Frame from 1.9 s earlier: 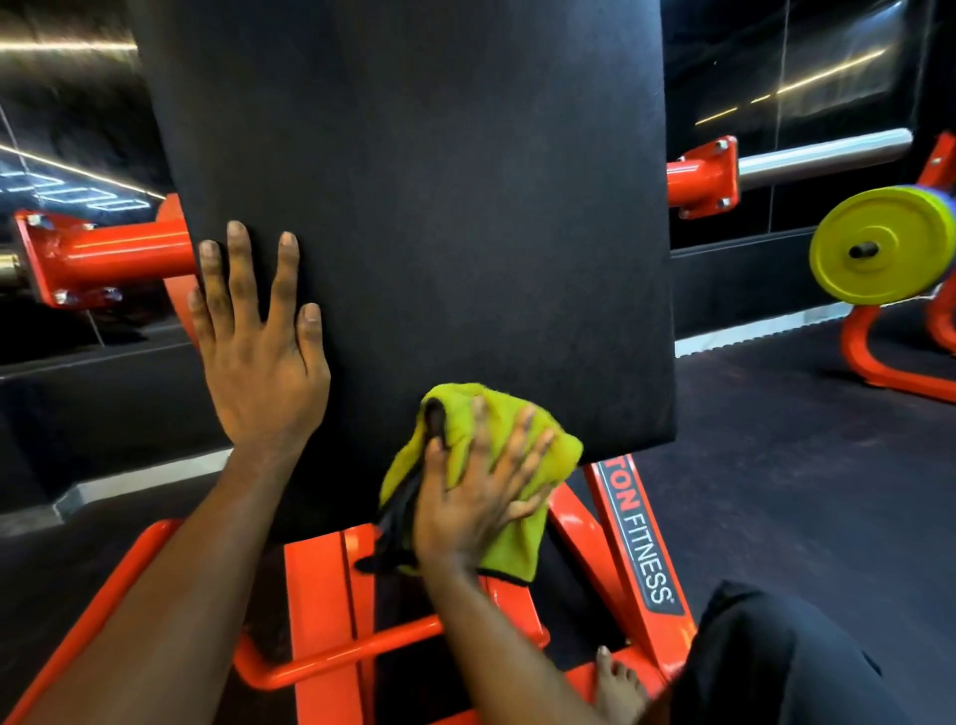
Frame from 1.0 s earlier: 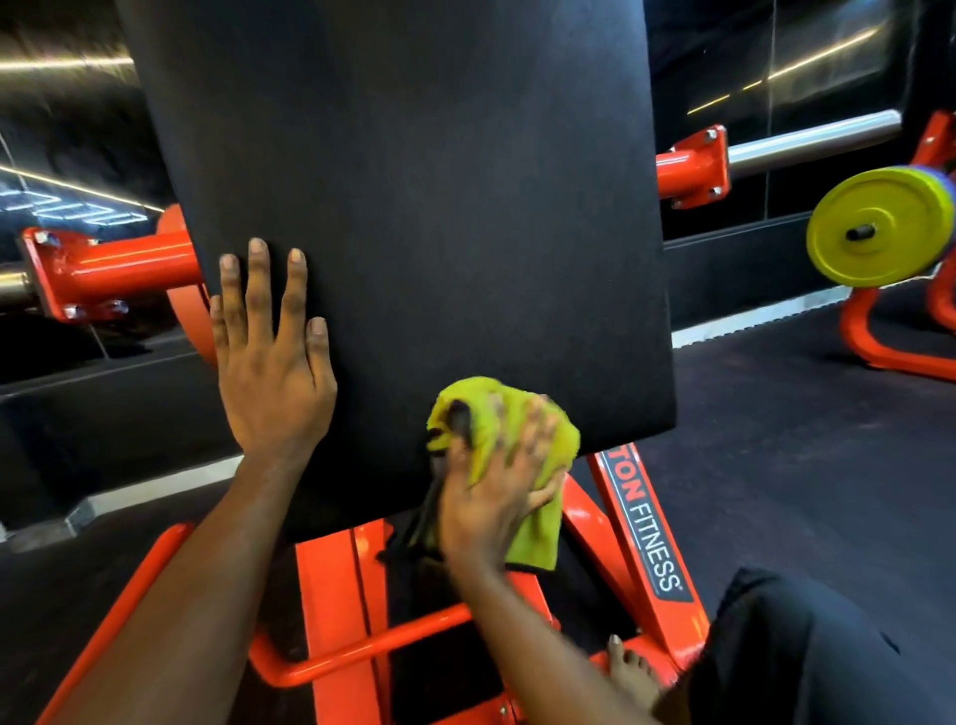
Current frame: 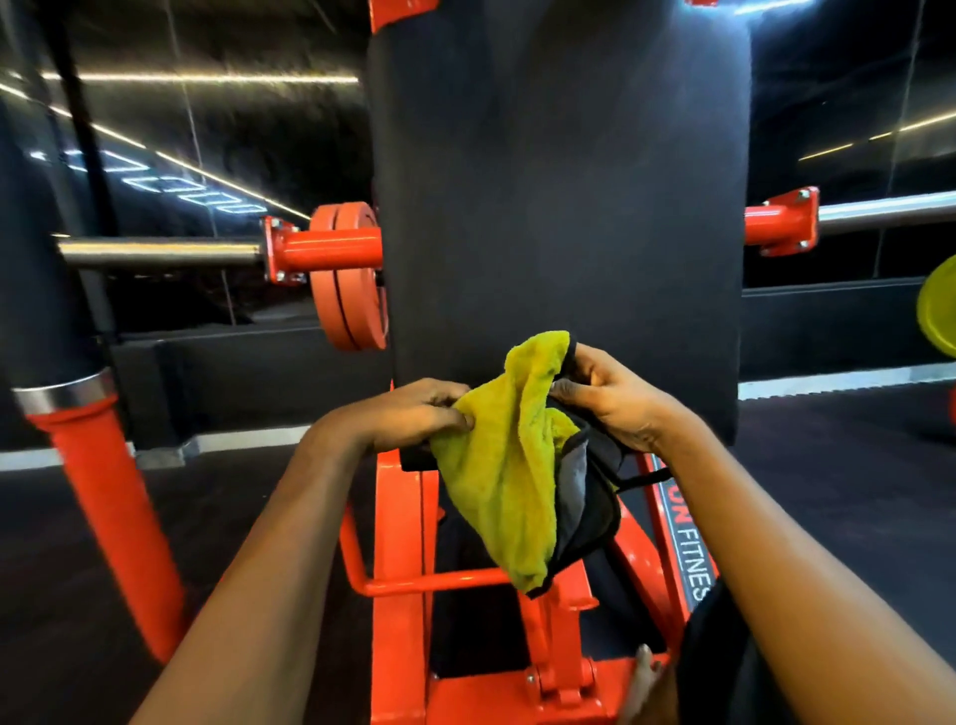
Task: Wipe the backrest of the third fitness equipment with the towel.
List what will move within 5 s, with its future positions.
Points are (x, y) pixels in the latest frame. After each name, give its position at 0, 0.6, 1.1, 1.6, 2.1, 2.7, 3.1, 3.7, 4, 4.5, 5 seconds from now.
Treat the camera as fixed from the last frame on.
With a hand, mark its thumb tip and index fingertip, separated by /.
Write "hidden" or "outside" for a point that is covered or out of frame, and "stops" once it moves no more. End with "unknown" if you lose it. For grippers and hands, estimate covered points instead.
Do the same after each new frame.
yellow-green towel with black trim: (523, 456) (415, 502) (471, 414) (471, 431) (597, 419) (732, 396) (733, 383) (737, 371) (733, 319) (727, 225) (725, 277)
left hand: (474, 423)/(475, 427) (421, 423)/(419, 404) (423, 350)/(418, 332) (407, 305)/(416, 264) (422, 320)/(416, 268) (551, 328)/(556, 282) (565, 327)/(560, 282) (567, 327)/(561, 283) (584, 294)/(576, 256) (608, 237)/(606, 183) (607, 222)/(602, 177)
right hand: (545, 388)/(529, 363) (455, 481)/(461, 460) (465, 385)/(489, 354) (418, 439)/(458, 387) (555, 395)/(612, 383) (750, 369)/(764, 388) (762, 327)/(729, 360) (735, 299)/(726, 289) (732, 280)/(740, 279) (756, 153)/(767, 156) (749, 209)/(762, 212)

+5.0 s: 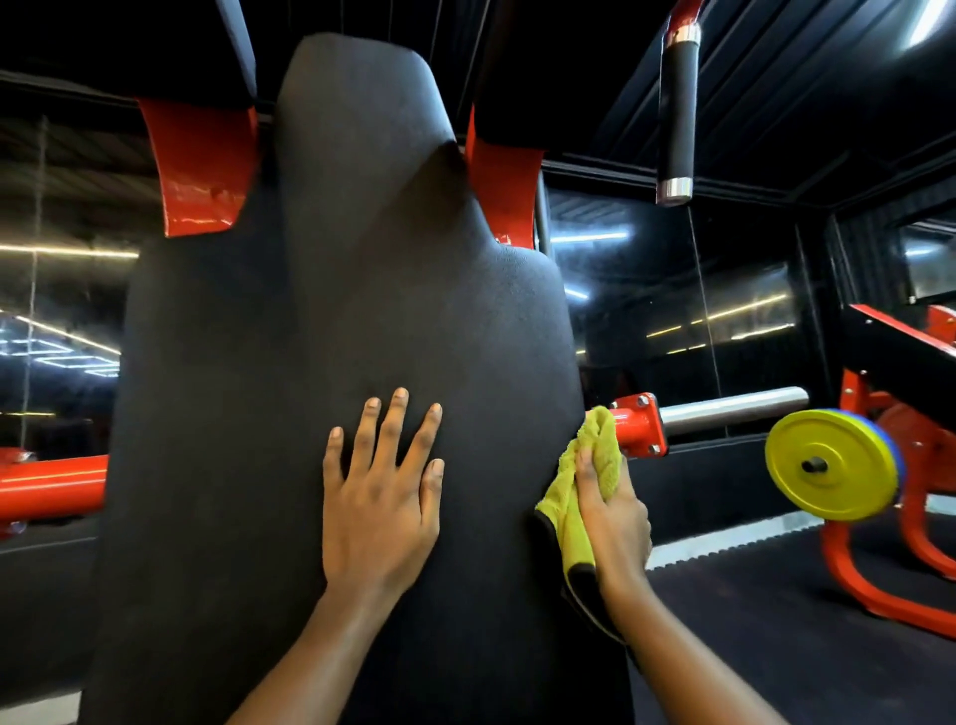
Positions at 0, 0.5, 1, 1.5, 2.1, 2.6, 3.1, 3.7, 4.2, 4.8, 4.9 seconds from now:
yellow-green towel with black trim: (578, 508) (516, 252) (518, 259) (442, 258) (227, 219) (103, 276) (104, 323) (164, 310) (127, 539) (118, 627) (99, 705)
left hand: (428, 458)/(421, 404) (396, 352)/(382, 303) (398, 353)/(384, 303) (181, 391)/(156, 333) (67, 423)/(77, 379) outside (72, 255)/(47, 191) (179, 247)/(142, 233) (135, 461)/(119, 442) (135, 634)/(77, 571) (118, 702)/(69, 634)
right hand: (586, 435)/(603, 430) (485, 198)/(502, 208) (486, 221)/(502, 214) (398, 247)/(379, 212) (154, 214)/(154, 198) (77, 213)/(49, 206) (305, 288)/(299, 249) (323, 312)/(318, 256) (314, 320)/(319, 266) (254, 447)/(259, 380) (222, 531)/(226, 454)

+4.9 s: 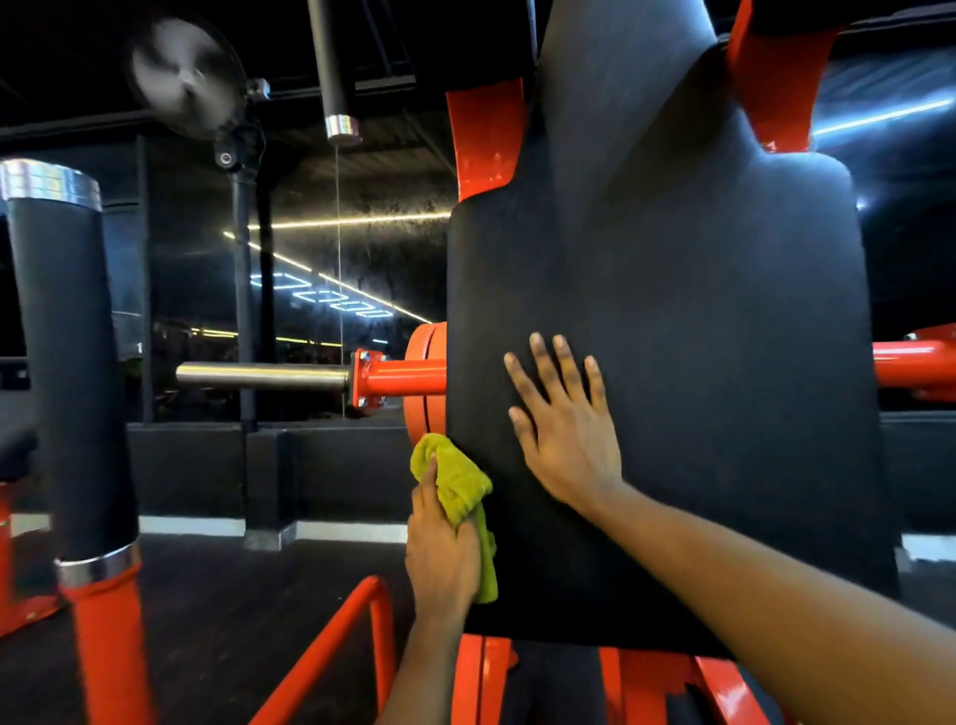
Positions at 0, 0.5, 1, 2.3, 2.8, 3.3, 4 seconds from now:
yellow-green towel with black trim: (460, 501) (455, 514) (465, 526) hidden hidden (636, 598) (578, 444)
left hand: (469, 502)/(441, 458) (463, 516)/(445, 489) (471, 504)/(438, 462) (460, 486)/(451, 464) unknown
right hand: (519, 410)/(520, 357) (545, 434)/(550, 380) (549, 444)/(556, 393) unknown

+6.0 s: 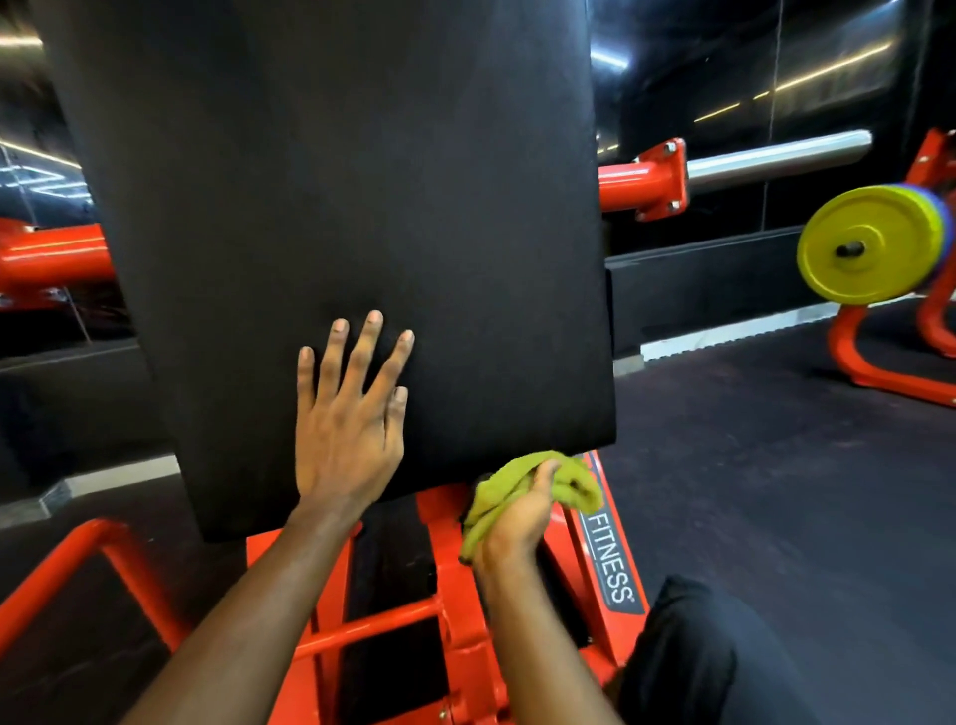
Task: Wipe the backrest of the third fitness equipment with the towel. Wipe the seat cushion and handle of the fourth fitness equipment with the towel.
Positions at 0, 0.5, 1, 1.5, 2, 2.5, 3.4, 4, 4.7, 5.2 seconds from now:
yellow-green towel with black trim: (526, 496) (498, 509) (521, 498) (556, 596) (839, 569) outside outside outside outside outside
left hand: (394, 392)/(397, 333) (406, 392)/(398, 334) (404, 395)/(401, 335) (457, 514)/(509, 413) (773, 535)/(767, 501) outside/(953, 447) outside outside outside outside
right hand: (559, 462)/(510, 469) (528, 466)/(507, 474) (537, 466)/(516, 468) (589, 529)/(554, 521) (905, 483)/(881, 454) outside outside outside outside outside

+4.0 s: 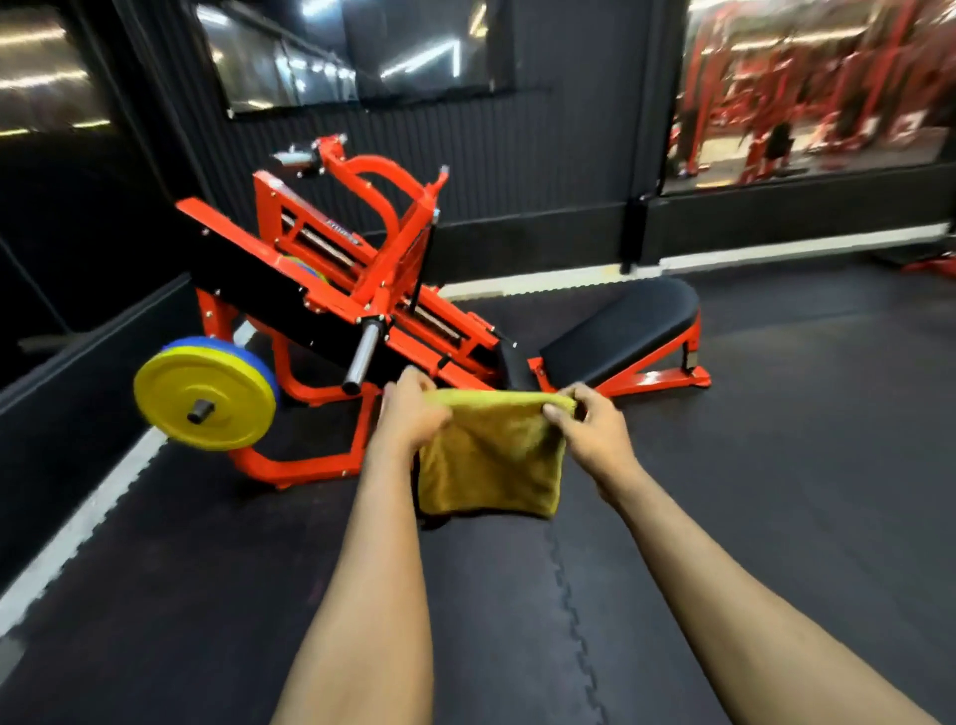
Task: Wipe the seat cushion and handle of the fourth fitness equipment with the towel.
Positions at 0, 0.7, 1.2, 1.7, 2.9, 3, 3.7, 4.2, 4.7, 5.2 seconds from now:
yellow-green towel with black trim: (493, 453) (565, 431) (615, 436) (627, 415) outside outside hidden hidden hidden hidden
left hand: (443, 416)/(438, 395) (516, 388)/(519, 386) (559, 401)/(569, 386) (621, 364)/(632, 355) outside outside unknown
right hand: (546, 406)/(551, 408) (604, 391)/(606, 395) (675, 396)/(675, 397) (724, 421)/(718, 409) outside unknown

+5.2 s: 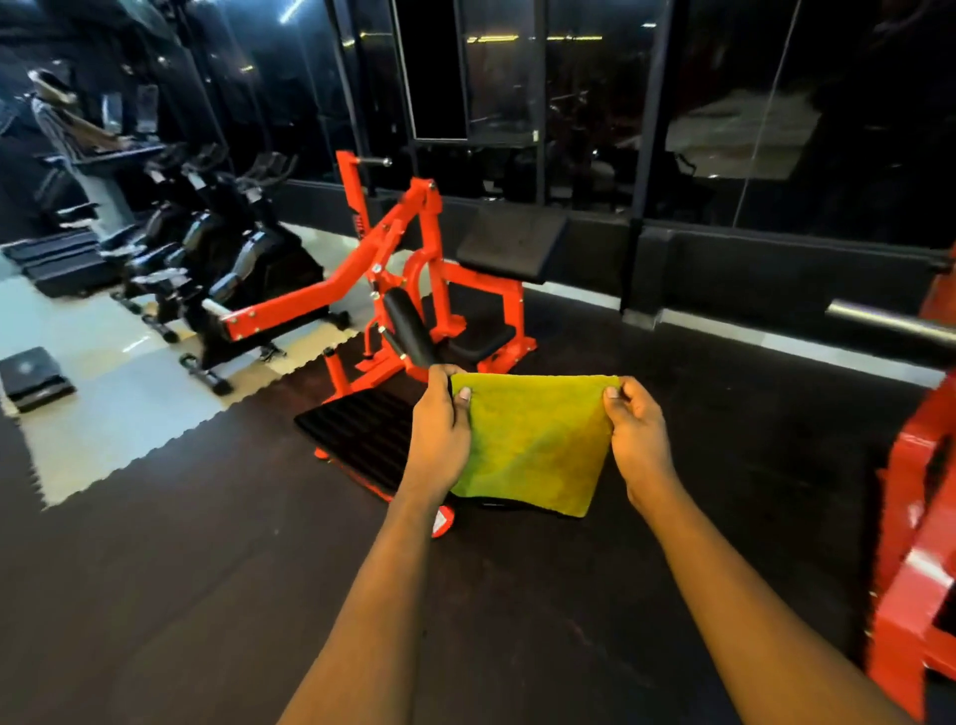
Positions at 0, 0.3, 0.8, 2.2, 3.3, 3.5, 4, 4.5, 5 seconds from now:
yellow-green towel with black trim: (530, 442) (553, 348) (575, 249) (551, 218) (547, 224) (539, 219) (535, 221) (538, 223) (527, 219)
left hand: (464, 388)/(464, 383) (513, 298)/(514, 293) (546, 224)/(546, 220) (546, 212)/(534, 213) (547, 217)/(535, 211) (540, 211)/(528, 204) (537, 211)/(530, 204) (543, 214)/(537, 207) (534, 211)/(526, 205)
right hand: (607, 391)/(595, 403) (611, 308)/(601, 315) (610, 228)/(604, 233) (555, 204)/(552, 205) (560, 211)/(553, 215) (560, 213)/(553, 215) (557, 211)/(552, 215) (557, 216)/(552, 216) (548, 209)/(544, 211)

